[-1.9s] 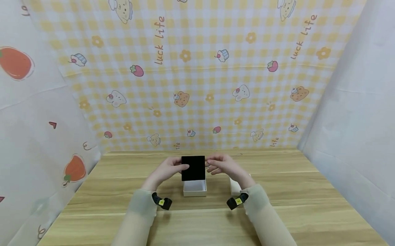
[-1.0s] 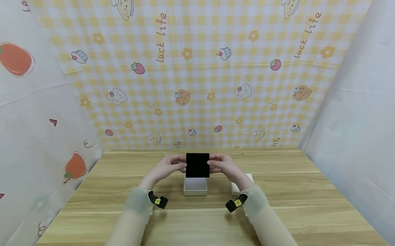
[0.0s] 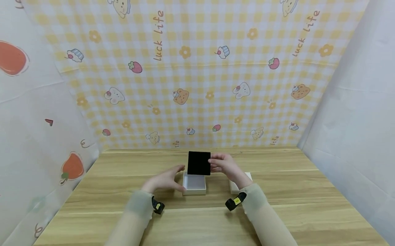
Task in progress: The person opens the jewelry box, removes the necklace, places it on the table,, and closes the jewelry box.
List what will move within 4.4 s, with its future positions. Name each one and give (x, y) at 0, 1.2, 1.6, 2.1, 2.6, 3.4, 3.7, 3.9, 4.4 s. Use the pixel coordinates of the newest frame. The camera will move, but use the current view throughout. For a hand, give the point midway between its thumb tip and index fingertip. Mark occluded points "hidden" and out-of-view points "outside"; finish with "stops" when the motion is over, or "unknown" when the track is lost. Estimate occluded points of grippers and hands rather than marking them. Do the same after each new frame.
black foam insert: (199, 163) (198, 168) (198, 170) (198, 171) (197, 174) (195, 176) stops
right hand: (206, 161) (205, 167) (204, 168) (203, 168) stops

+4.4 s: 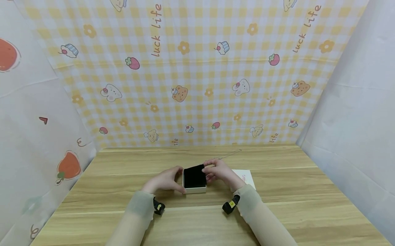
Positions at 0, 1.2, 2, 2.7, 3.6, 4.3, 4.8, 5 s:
right hand: (201, 169) (200, 169) (198, 169) (198, 170) (198, 171) (194, 175) stops

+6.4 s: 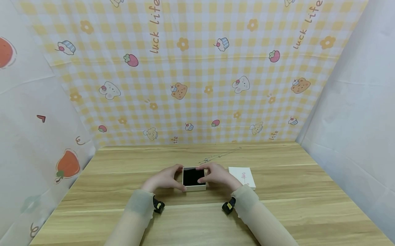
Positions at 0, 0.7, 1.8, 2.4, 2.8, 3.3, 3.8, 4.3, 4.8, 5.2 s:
right hand: (194, 176) (194, 177) (194, 178) (195, 173) (198, 166) (211, 161) (226, 163) (232, 170) (235, 178) (235, 179)

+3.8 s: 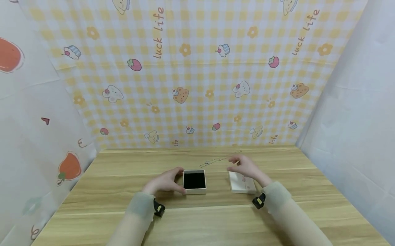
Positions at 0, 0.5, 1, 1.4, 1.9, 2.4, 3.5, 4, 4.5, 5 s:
white jewelry box lid: (242, 182) (242, 182) (242, 182) (242, 182) (242, 182) (242, 181) (236, 177) (233, 176) (231, 174) (229, 174)
right hand: (226, 166) (232, 173) (236, 180) (236, 182) (236, 183) (236, 182) (231, 177) (228, 176) (225, 175) (223, 174)

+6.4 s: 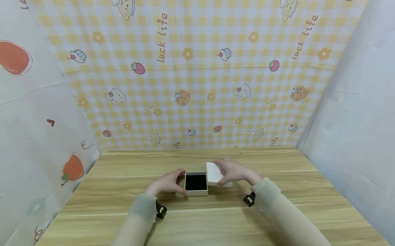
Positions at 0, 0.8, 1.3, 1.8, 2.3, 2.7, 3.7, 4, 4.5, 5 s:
white jewelry box lid: (219, 174) (211, 174) (207, 175) (202, 176) (200, 176) (198, 176) (196, 178) stops
right hand: (213, 174) (205, 175) (200, 175) (196, 176) (194, 176) (192, 176) (191, 178) stops

